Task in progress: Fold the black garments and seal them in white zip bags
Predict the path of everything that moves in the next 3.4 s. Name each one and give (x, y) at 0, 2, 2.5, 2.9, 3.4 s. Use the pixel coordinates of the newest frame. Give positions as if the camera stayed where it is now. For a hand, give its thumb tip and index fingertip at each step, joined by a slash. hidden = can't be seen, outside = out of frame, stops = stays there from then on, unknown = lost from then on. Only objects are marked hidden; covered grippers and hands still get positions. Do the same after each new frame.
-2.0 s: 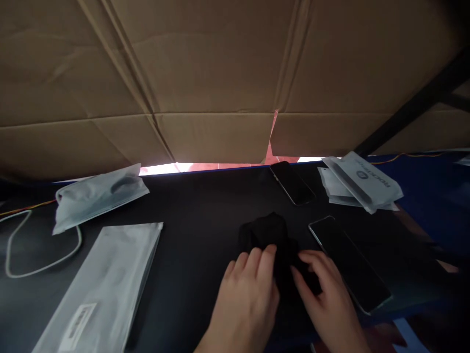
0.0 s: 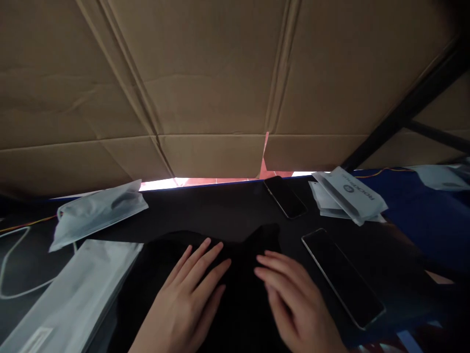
black garment: (217, 292) (207, 308) (209, 302) (212, 300) (240, 296)
left hand: (214, 288)/(230, 262) (241, 344)/(244, 295) unknown
right hand: (270, 280)/(252, 261) (269, 326)/(250, 301) (272, 300)/(269, 264) (274, 294)/(270, 260) (275, 301)/(262, 272)

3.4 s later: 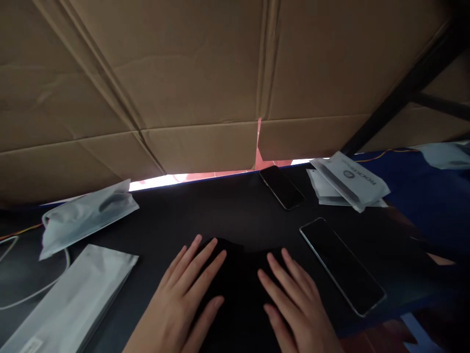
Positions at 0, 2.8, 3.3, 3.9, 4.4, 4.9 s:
black garment: (236, 292) (225, 271) (225, 271) (230, 280) (218, 284) hidden
white zip bag: (73, 299) (178, 306) (169, 302) (155, 290) (168, 294) (169, 297)
right hand: (273, 296)/(258, 268) (201, 334)/(213, 344) (202, 332)/(206, 336) (236, 291)/(222, 285) (188, 322)/(186, 321) (161, 337)/(161, 301)

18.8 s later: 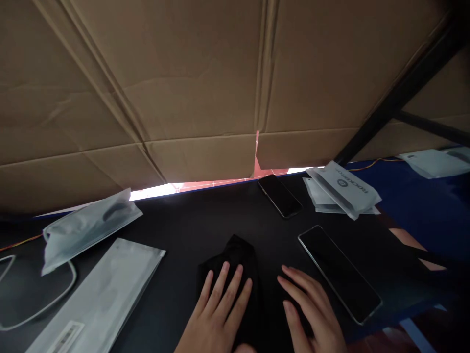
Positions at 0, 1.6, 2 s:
black garment: (231, 284) (232, 288) (242, 292)
white zip bag: (100, 296) (134, 290) (149, 285)
left hand: (255, 344)/(251, 279) (149, 313)/(154, 318) (154, 300)/(180, 278)
right hand: (288, 300)/(276, 278) (217, 327)/(201, 307) (240, 324)/(222, 296)

